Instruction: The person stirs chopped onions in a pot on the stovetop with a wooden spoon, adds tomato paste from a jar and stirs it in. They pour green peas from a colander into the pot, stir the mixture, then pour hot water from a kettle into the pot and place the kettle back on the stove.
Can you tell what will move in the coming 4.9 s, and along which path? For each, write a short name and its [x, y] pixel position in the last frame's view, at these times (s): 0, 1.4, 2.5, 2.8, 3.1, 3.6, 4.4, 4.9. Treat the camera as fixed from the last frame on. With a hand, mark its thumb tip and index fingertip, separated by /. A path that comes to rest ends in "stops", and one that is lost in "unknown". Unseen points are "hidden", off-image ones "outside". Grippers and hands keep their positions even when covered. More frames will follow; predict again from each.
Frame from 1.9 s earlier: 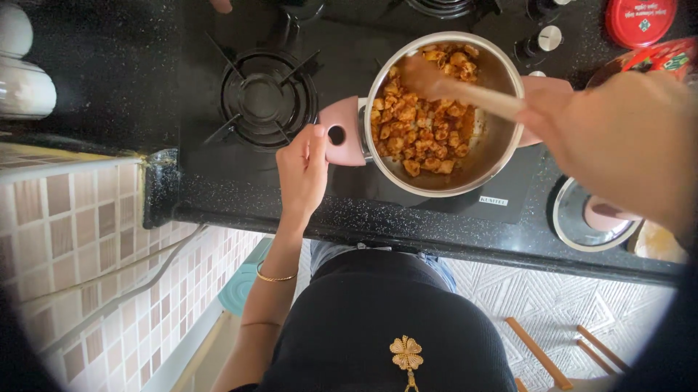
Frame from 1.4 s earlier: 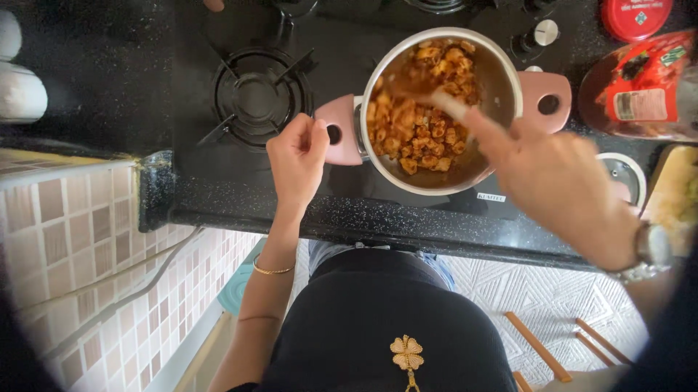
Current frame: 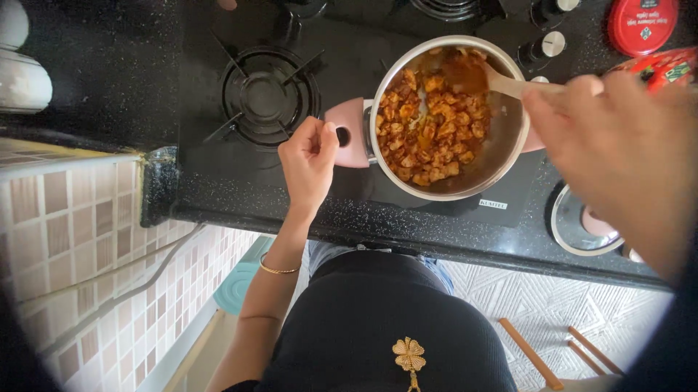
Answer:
wooden spoon: [523, 90] [517, 150] [553, 199] [567, 214] [583, 220] stops
tomato paste jar: [660, 70] [660, 70] [660, 70] [660, 70] [660, 70] [660, 70] [661, 86] [649, 88]
red jar lid: [642, 24] [642, 24] [642, 24] [642, 24] [642, 24] [642, 24] outside outside
left hand: [330, 124]/[326, 146] [329, 112]/[327, 132] [324, 98]/[319, 117] [345, 106]/[338, 134] [641, 206]/[633, 200] outside outside outside
right hand: [562, 141]/[537, 104] [546, 194]/[531, 159] [534, 241]/[548, 225] [531, 246]/[552, 238] [534, 255]/[569, 235] [679, 26]/outside outside outside

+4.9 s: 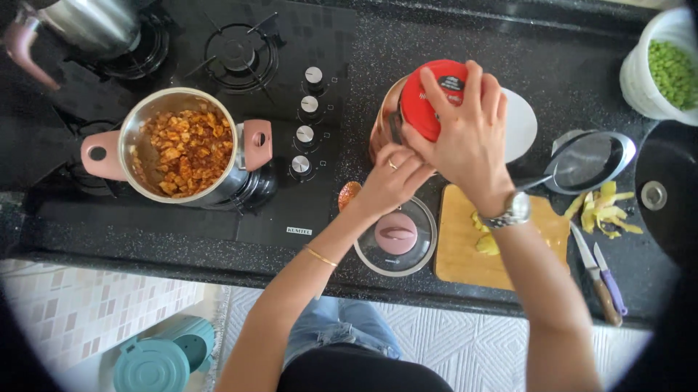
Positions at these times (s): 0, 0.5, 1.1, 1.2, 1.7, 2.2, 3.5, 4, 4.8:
tomato paste jar: [406, 125] [413, 173] outside outside outside [461, 360] hidden hidden hidden
red jar lid: [438, 98] [450, 141] outside outside outside [483, 368] hidden hidden hidden
white plastic colander: [663, 68] [663, 68] [663, 68] [663, 68] [663, 68] [663, 68] [663, 68] [663, 68] [651, 22]
green peas: [673, 73] hidden hidden hidden hidden hidden hidden hidden [635, 40]
pink cabinet door: hidden hidden hidden hidden [457, 328] [437, 311] hidden [505, 337] hidden
left hand: [425, 174]/[437, 162] [474, 153]/[443, 157] outside outside [491, 355]/[486, 334] [453, 385]/[449, 369] unknown
right hand: [403, 133]/[416, 77] [527, 298]/[536, 280] outside outside outside [476, 379]/[471, 385] [459, 355]/[459, 343] outside [655, 90]/[645, 70]

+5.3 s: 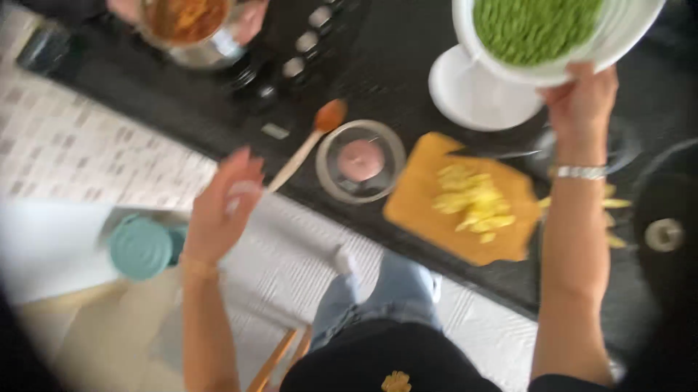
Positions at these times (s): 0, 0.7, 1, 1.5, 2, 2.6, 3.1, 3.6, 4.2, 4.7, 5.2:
white plastic colander: [551, 22] outside outside outside outside outside outside outside outside outside outside
green peas: [534, 24] outside outside outside outside outside outside outside outside outside outside
left hand: [255, 194]/[247, 159] outside outside outside outside outside outside outside outside outside outside
right hand: [567, 74]/[577, 48] outside outside outside outside outside outside unknown

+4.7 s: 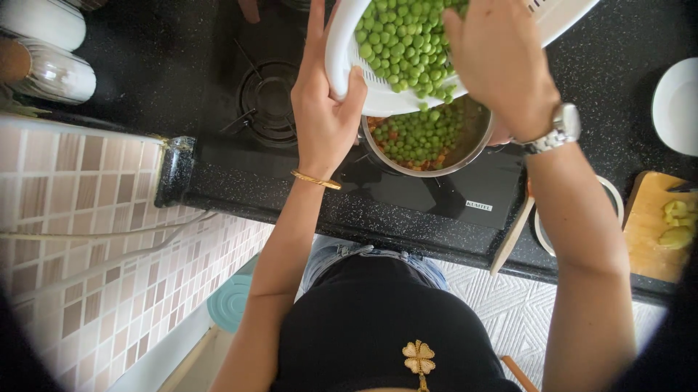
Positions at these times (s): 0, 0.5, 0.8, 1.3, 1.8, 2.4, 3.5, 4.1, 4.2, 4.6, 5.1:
white plastic colander: [436, 30] [439, 26] [437, 25] [433, 26] [428, 32] [434, 27] [446, 33] [432, 35] [428, 34] [444, 40] [525, 51]
green peas: [406, 46] [404, 36] [419, 137] stops
left hand: [358, 68]/[344, 29] [355, 67]/[334, 23] [357, 66]/[341, 30] [350, 66]/[323, 20] [353, 65]/[332, 26] [352, 65]/[322, 18] [354, 71]/[335, 29] [352, 68]/[328, 23] [350, 68]/[329, 27] [364, 69]/[343, 23] [460, 88]/[430, 36]
right hand: [449, 18]/[473, 13] [419, 89]/[437, 83] [406, 42]/[394, 3] [393, 77]/[400, 55] unknown

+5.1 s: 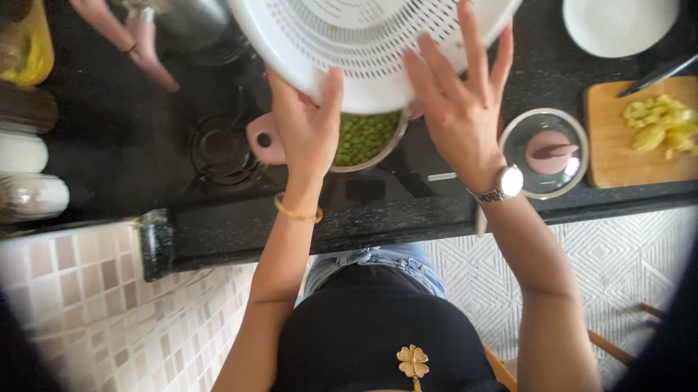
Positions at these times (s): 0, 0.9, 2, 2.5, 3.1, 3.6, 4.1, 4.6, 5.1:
wooden spoon: [482, 216] [482, 216] [390, 64] [367, 92] [350, 59] [360, 106] [357, 101] [314, 93] [377, 70]
white plastic colander: [373, 27] outside hidden hidden hidden hidden hidden hidden hidden
left hand: [334, 76]/[293, 44] [232, 172]/[229, 164] [255, 119]/[261, 142] stops
right hand: [428, 77]/[413, 52] outside [449, 91]/[430, 61] [421, 91]/[396, 80] [398, 54]/[387, 51] [411, 117]/[387, 95] [404, 111]/[381, 93] [374, 94]/[338, 75] [418, 68]/[408, 62]

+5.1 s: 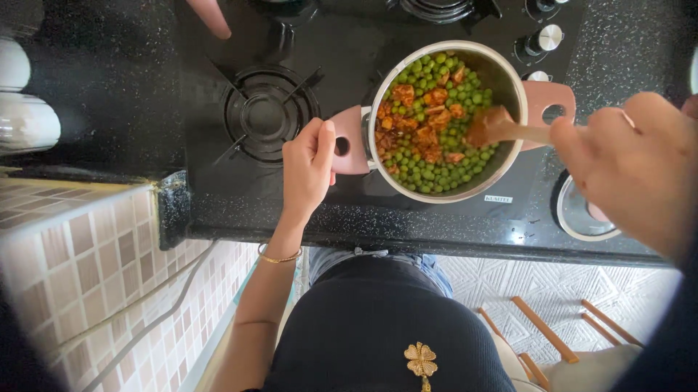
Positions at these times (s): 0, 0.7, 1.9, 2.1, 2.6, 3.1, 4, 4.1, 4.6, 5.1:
wooden spoon: [532, 134] [496, 140] [513, 110] [495, 105] [502, 153] [491, 171] [527, 134] [517, 141] [508, 165] [450, 150]
left hand: [330, 124]/[331, 153] [332, 123]/[331, 153] [331, 122]/[332, 151] [330, 121]/[333, 150] [328, 120]/[331, 147] [333, 123]/[328, 145] [335, 137]/[332, 136] stops
right hand: [585, 147]/[573, 131] [568, 167]/[534, 141] [558, 135]/[561, 110] [552, 132]/[554, 111] [553, 165]/[556, 148] [523, 190]/[536, 170] [569, 160]/[590, 144] [550, 165]/[560, 137] [560, 202]/[529, 153] [543, 170]/[456, 132]

